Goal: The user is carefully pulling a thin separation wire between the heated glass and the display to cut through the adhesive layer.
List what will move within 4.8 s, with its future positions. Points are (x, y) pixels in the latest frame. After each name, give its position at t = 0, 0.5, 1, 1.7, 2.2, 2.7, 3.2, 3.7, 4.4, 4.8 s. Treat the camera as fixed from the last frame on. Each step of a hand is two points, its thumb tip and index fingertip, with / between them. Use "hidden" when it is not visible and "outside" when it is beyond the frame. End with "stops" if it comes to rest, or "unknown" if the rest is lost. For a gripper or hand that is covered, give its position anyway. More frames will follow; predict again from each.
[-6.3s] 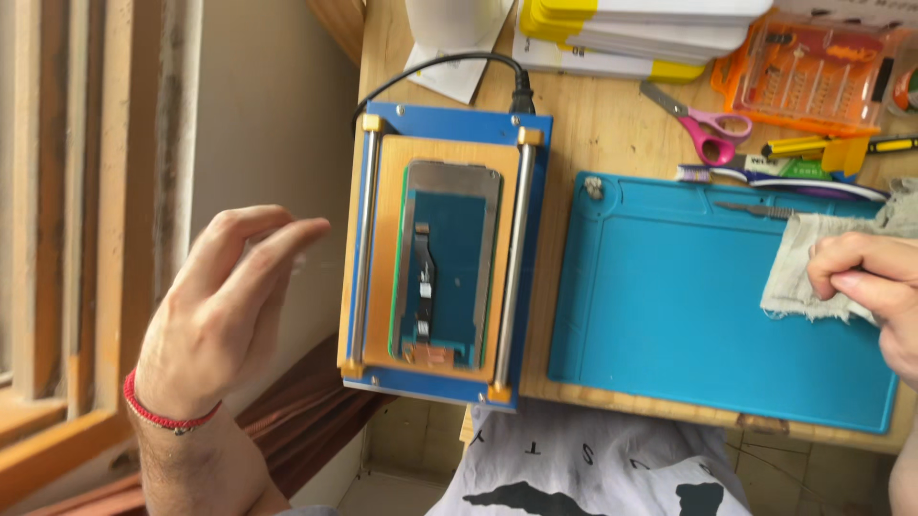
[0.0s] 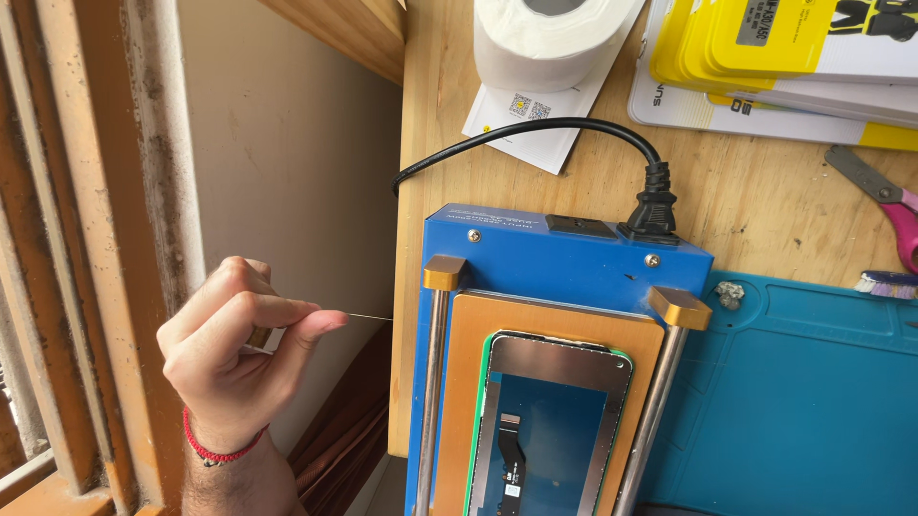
small white spool of gold wire: (260, 335) (265, 332) (261, 334) (279, 333) (280, 333) (287, 338) (330, 369) (338, 385) (351, 428) (350, 445)
thin separation wire: (373, 317) (400, 317) (435, 333) (436, 337) (433, 337) (440, 306) (489, 324) (493, 339) (519, 356) (524, 359)
left hand: (338, 310)/(309, 316) (342, 305)/(310, 315) (338, 303)/(305, 319) (346, 307)/(319, 321) (343, 308)/(319, 320) (352, 312)/(325, 309) (371, 343)/(361, 341) (372, 363)/(359, 369) (379, 403)/(371, 419) (377, 419)/(370, 436)

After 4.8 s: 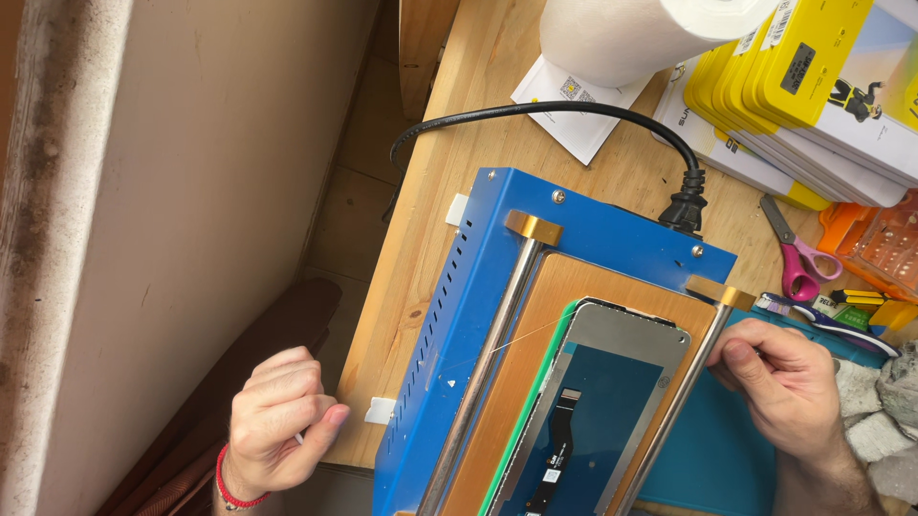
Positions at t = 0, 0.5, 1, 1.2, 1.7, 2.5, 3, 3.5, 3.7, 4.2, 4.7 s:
small white spool of gold wire: (298, 437) (288, 465) (275, 440) (277, 438) (266, 439) (258, 420) (270, 399) (274, 362) (284, 356) stops
thin separation wire: (514, 341) (519, 344) (438, 324) (426, 329) (418, 334) (424, 346) (422, 340) (435, 336) (446, 333) (443, 333) (426, 336)
left hand: (343, 402)/(321, 426) (332, 429)/(313, 452) (314, 408)/(299, 436) (313, 403)/(299, 435) (303, 403)/(289, 437) (293, 383)/(281, 413) (309, 363)/(293, 389) (311, 327)/(289, 361) (321, 321)/(300, 355) stops
right hand: (733, 345)/(710, 361) (735, 344)/(709, 360) (702, 359)/(676, 383) (699, 365)/(677, 395) (678, 371)/(659, 400) (669, 379)/(653, 408) (668, 390)/(652, 419) (718, 421)/(690, 453) (757, 444)/(718, 474) (740, 475)/(697, 506) (651, 441)/(627, 450)

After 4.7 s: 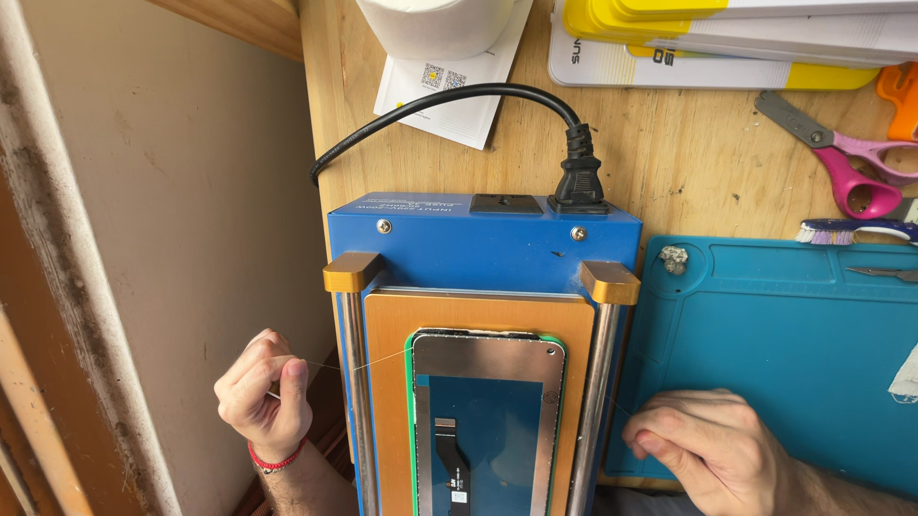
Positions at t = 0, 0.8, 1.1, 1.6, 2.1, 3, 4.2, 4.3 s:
small white spool of gold wire: (274, 393) (276, 360) (274, 356) (278, 345) (281, 354) (293, 397) (298, 443) (295, 448)
thin separation wire: (384, 357) (387, 350) (388, 346) (389, 344) (407, 332) (421, 348) (440, 333) (438, 333)
left hand: (295, 356)/(297, 382) (300, 323)/(301, 350) (297, 320)/(298, 345) (311, 315)/(306, 335) (316, 334)/(311, 336) (322, 377)/(321, 385) (316, 423)/(322, 437) (315, 427)/(320, 441)
right hand: (649, 435)/(636, 442) (661, 419)/(646, 442) (684, 434)/(662, 449) (676, 421)/(674, 452) (718, 424)/(705, 451) (707, 389)/(686, 411) (676, 327)/(658, 329) (674, 323)/(654, 330)

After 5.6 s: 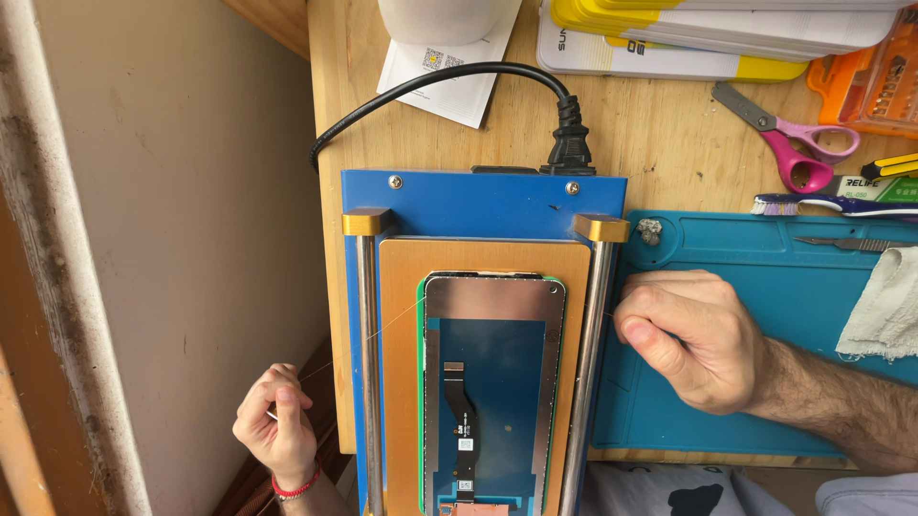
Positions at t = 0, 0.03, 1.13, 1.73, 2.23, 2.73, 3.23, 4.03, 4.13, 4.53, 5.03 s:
small white spool of gold wire: (273, 413) (271, 411) (290, 348) (280, 336) (283, 340) (299, 348) (309, 343) (296, 354) (291, 360) (285, 389) (280, 420)
thin separation wire: (396, 320) (396, 319) (385, 309) (379, 301) (382, 292) (403, 278) (408, 279) (409, 285) (405, 289) (403, 299) (406, 305)
left hand: (286, 387)/(301, 409) (286, 384)/(300, 406) (312, 323)/(317, 347) (312, 314)/(305, 331) (324, 324)/(319, 322) (359, 322)/(332, 320) (333, 303)/(324, 325) (316, 323)/(317, 345) (309, 326)/(314, 350) (302, 358)/(311, 383) (293, 391)/(311, 410)
right hand: (637, 323)/(635, 344) (638, 323)/(636, 345) (658, 374)/(652, 388) (651, 419)/(657, 423) (671, 439)/(669, 444) (712, 432)/(700, 447) (717, 424)/(705, 441) (709, 404)/(697, 425) (697, 401)/(690, 416) (677, 381)/(671, 389) (662, 343)/(658, 351)

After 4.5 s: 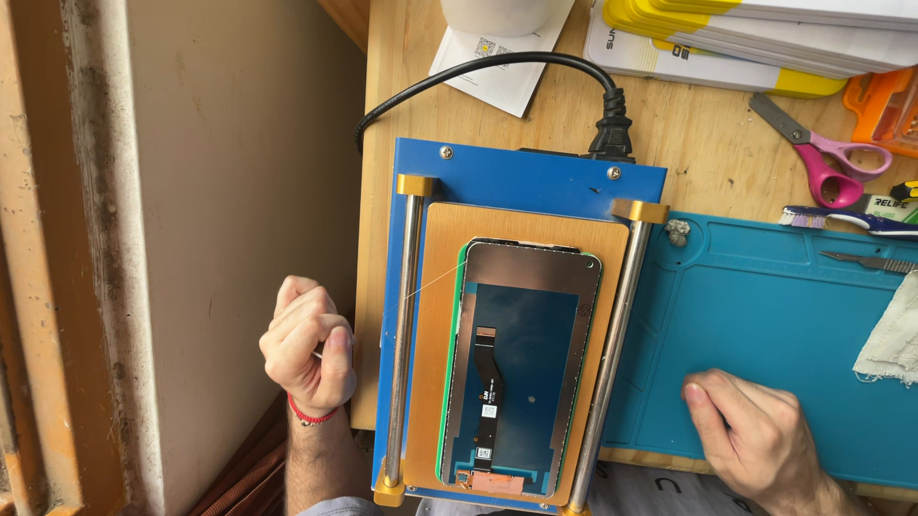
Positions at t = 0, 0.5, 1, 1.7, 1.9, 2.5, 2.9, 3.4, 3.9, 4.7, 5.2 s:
small white spool of gold wire: (318, 353) (306, 386) (291, 417) (298, 428) (306, 425) (273, 415) (268, 403) (295, 421) hidden hidden hidden
thin separation wire: (435, 281) (437, 286) (438, 289) (443, 288) (444, 286) (460, 269) (458, 269) (457, 273) (449, 276) (445, 279) (435, 279)
left hand: (338, 323)/(342, 351) (321, 358)/(334, 381) (305, 388)/(319, 412) (303, 433)/(312, 415) (311, 431)/(328, 401) (290, 411)/(252, 418) (258, 405)/(265, 383) (281, 423)/(313, 413) (305, 394)/(309, 399) (295, 345)/(314, 369) (287, 307)/(303, 336)
right hand: (697, 388)/(690, 397) (688, 346)/(682, 355) (669, 293)/(670, 307) (658, 285)/(663, 301) (659, 284)/(660, 296) (672, 279)/(668, 292) (672, 280)/(666, 294) (670, 282)/(668, 295) (659, 297)/(669, 316) (677, 321)/(678, 338) (676, 370)/(674, 382)

